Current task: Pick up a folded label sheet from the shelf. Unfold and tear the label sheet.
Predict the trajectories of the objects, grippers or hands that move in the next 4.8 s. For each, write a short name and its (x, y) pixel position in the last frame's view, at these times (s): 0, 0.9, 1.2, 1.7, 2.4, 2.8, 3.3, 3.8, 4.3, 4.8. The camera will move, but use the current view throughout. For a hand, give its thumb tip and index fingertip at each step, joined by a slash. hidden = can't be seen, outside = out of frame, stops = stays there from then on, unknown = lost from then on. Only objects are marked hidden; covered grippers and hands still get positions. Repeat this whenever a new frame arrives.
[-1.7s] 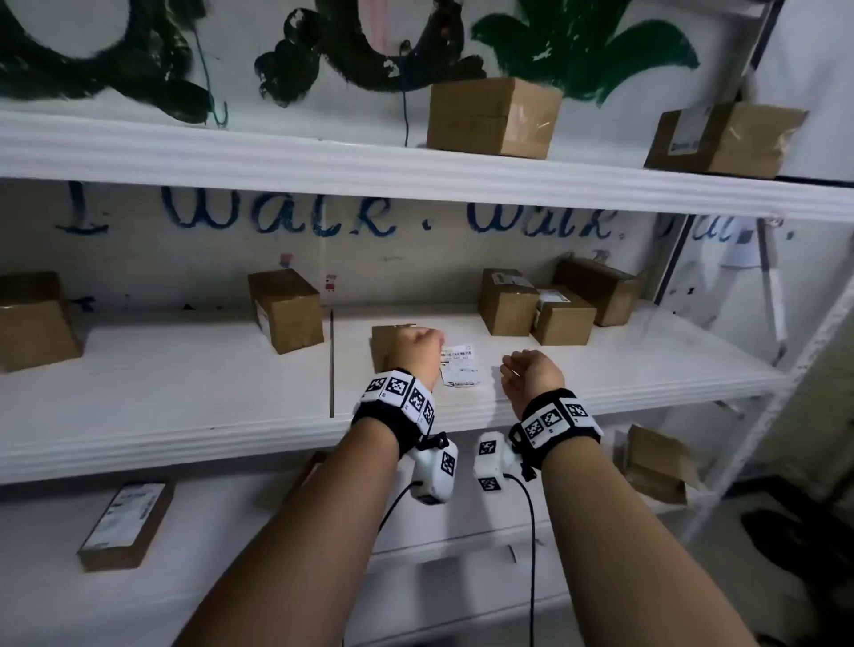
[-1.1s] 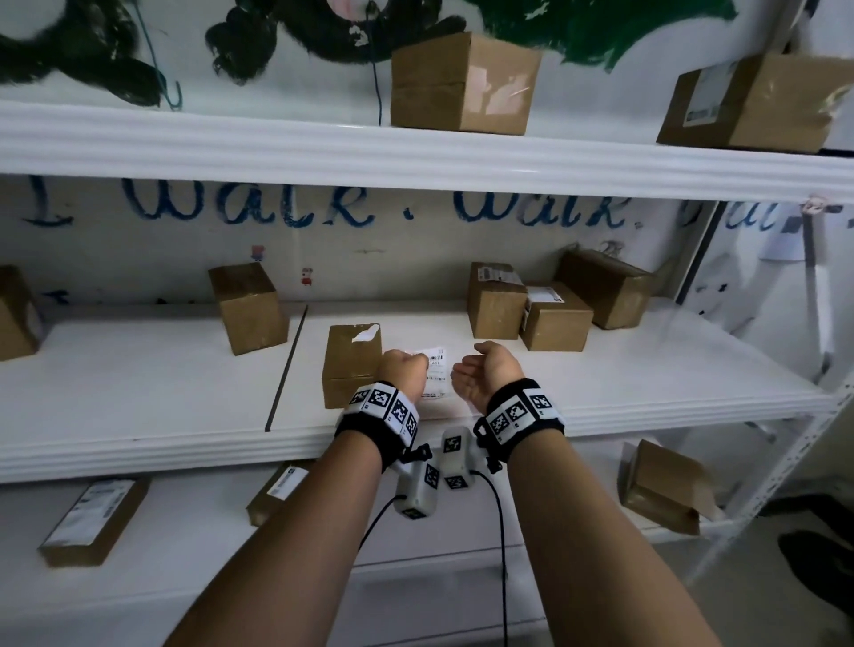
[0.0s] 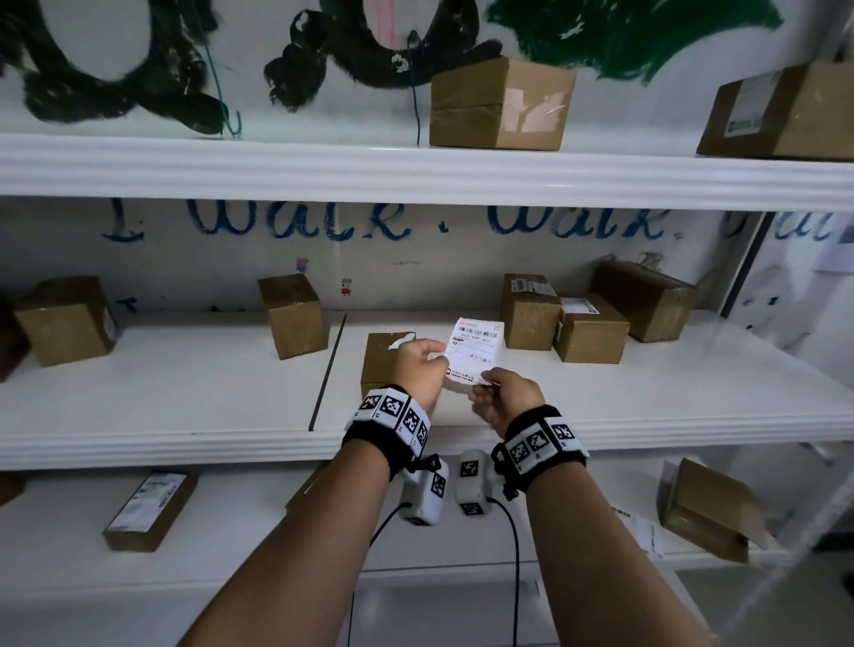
white printed shipping label: (474, 351) (387, 332) (366, 332) (371, 333) (396, 331) (398, 331) (390, 353) (388, 352) (389, 341) (389, 368)
left hand: (439, 365)/(446, 350) (349, 373)/(351, 363) (327, 374)/(322, 358) (347, 366)/(369, 361) (375, 361)/(377, 361) (364, 356)/(373, 358) (359, 359)/(364, 368) (362, 353)/(367, 359) (380, 368)/(382, 377) (376, 365)/(379, 380)
right hand: (483, 382)/(477, 383) (400, 364)/(394, 366) (384, 372)/(379, 370) (382, 375)/(379, 373) (384, 364)/(378, 364) (379, 361)/(373, 360) (384, 373)/(373, 372) (385, 365)/(374, 365) (385, 374)/(375, 377) (388, 385)/(382, 387)

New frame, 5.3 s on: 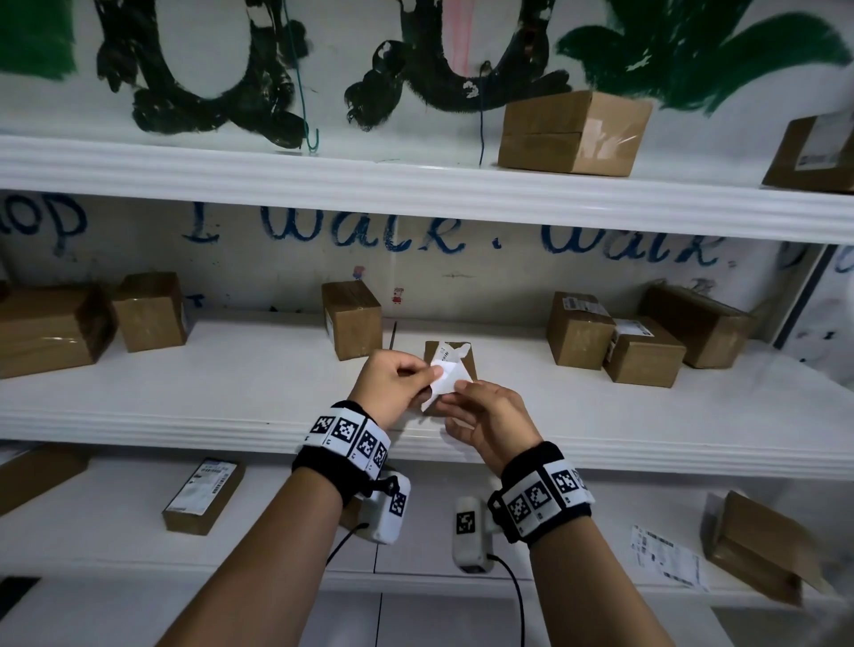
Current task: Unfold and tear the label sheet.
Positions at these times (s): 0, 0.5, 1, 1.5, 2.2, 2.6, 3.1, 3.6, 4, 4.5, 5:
white printed shipping label: (448, 372) (453, 373) (439, 356) (431, 370) (459, 392) (446, 385) (443, 374) (433, 368) (407, 364) (400, 360) (396, 360)
translucent label backing sheet: hidden hidden hidden hidden hidden hidden hidden (453, 380) (464, 384) (463, 380) (478, 377)
left hand: (437, 368)/(434, 385) (445, 358)/(423, 403) (430, 384)/(435, 386) (422, 386)/(427, 393) (438, 394)/(447, 388) (452, 379)/(439, 343) (456, 374)/(455, 370) (433, 354)/(432, 375) (397, 357)/(412, 368) (384, 345)/(404, 347) (371, 343)/(396, 344)
right hand: (454, 386)/(451, 393) (442, 388)/(434, 401) (447, 388)/(436, 389) (461, 401)/(447, 400) (484, 403)/(460, 403) (469, 391)/(448, 401) (465, 384)/(441, 371) (463, 379)/(451, 370) (484, 381)/(459, 376) (497, 371)/(486, 371) (511, 375)/(501, 374)

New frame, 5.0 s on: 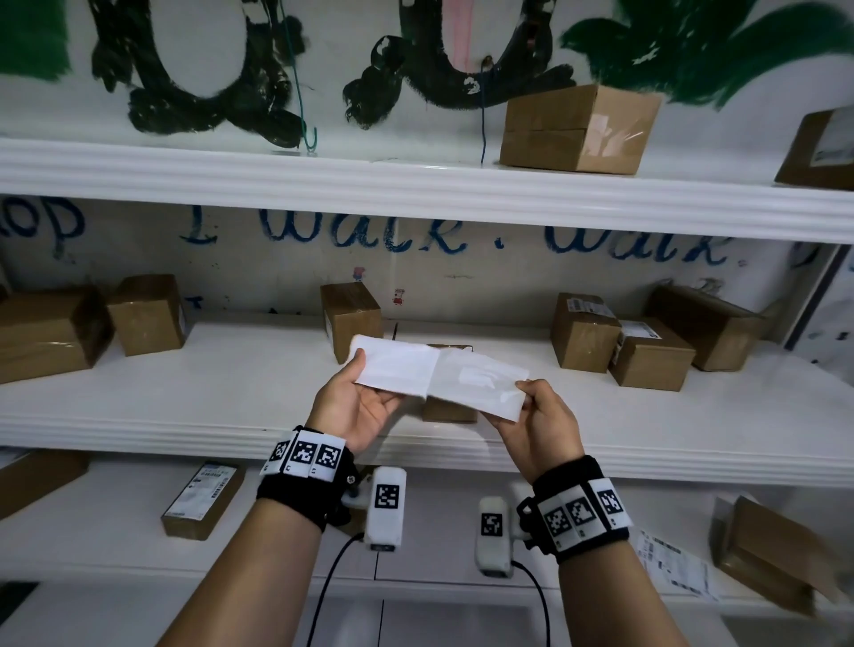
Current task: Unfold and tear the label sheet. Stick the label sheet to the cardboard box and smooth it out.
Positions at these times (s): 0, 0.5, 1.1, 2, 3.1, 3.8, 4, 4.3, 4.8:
white printed shipping label: (395, 365) (395, 369) (377, 341) (453, 322) (440, 354) (453, 355) (447, 361) (452, 364) (451, 368)
translucent label backing sheet: (479, 383) (483, 388) (551, 374) hidden hidden (482, 397) stops
left hand: (369, 349)/(395, 350) (365, 349)/(387, 349) (354, 326)/(366, 328) (441, 306)/(458, 320) (442, 385)/(438, 320) (427, 359)/(424, 322) (423, 346)/(427, 336) (428, 352)/(434, 346) (439, 373)/(445, 348)
right hand: (513, 382)/(503, 380) (524, 391)/(522, 388) (583, 378)/(586, 388) (518, 341)/(501, 338) (448, 359)/(451, 336) (454, 360)/(457, 341) (450, 368)/(455, 348) (456, 372)/(460, 350) (453, 378)/(460, 354)

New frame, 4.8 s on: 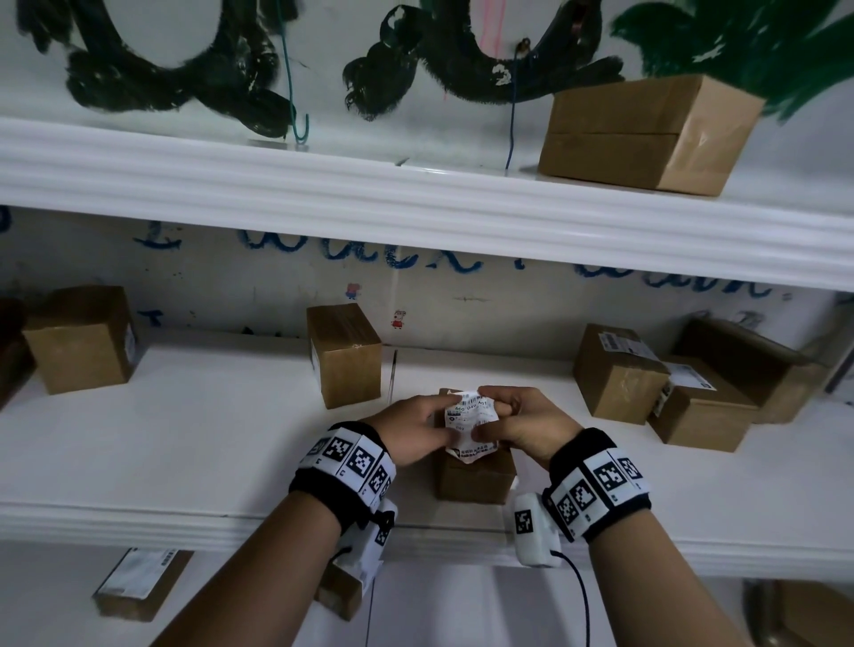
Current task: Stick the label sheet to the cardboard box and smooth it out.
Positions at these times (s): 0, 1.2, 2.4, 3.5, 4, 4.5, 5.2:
white printed shipping label: (471, 426) (470, 427) (472, 428) (480, 378) (496, 405) (498, 405) (515, 425)
small brown cardboard box: (475, 456) (475, 456) (475, 449) (482, 394) (498, 416) (501, 415) (517, 431)
left hand: (458, 438)/(463, 399) (461, 445)/(458, 420) (468, 456)/(461, 397) (461, 409)/(469, 393) (476, 427)/(478, 411) (475, 413)/(489, 422) (493, 428)/(502, 445)
right hand: (475, 441)/(479, 403) (489, 450)/(475, 403) (494, 472)/(475, 398) (499, 403)/(486, 370) (518, 446)/(510, 393) (524, 455)/(524, 393) (550, 422)/(535, 391)

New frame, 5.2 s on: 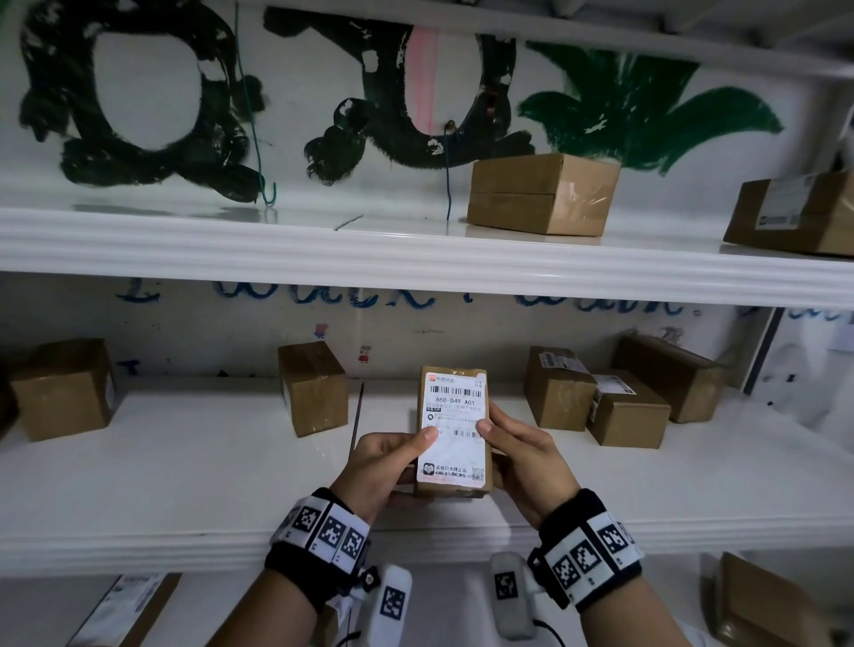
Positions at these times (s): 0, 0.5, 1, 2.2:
white printed shipping label: (454, 428) (466, 453) (460, 455) (441, 434)
small brown cardboard box: (454, 432) (466, 454) (462, 461) (441, 449)
left hand: (434, 432)/(445, 448) (446, 455)/(454, 465) (441, 457)/(451, 478) (417, 431)/(419, 417)
right hand: (480, 423)/(469, 399) (489, 414)/(470, 438) (492, 422)/(470, 444) (465, 437)/(447, 418)

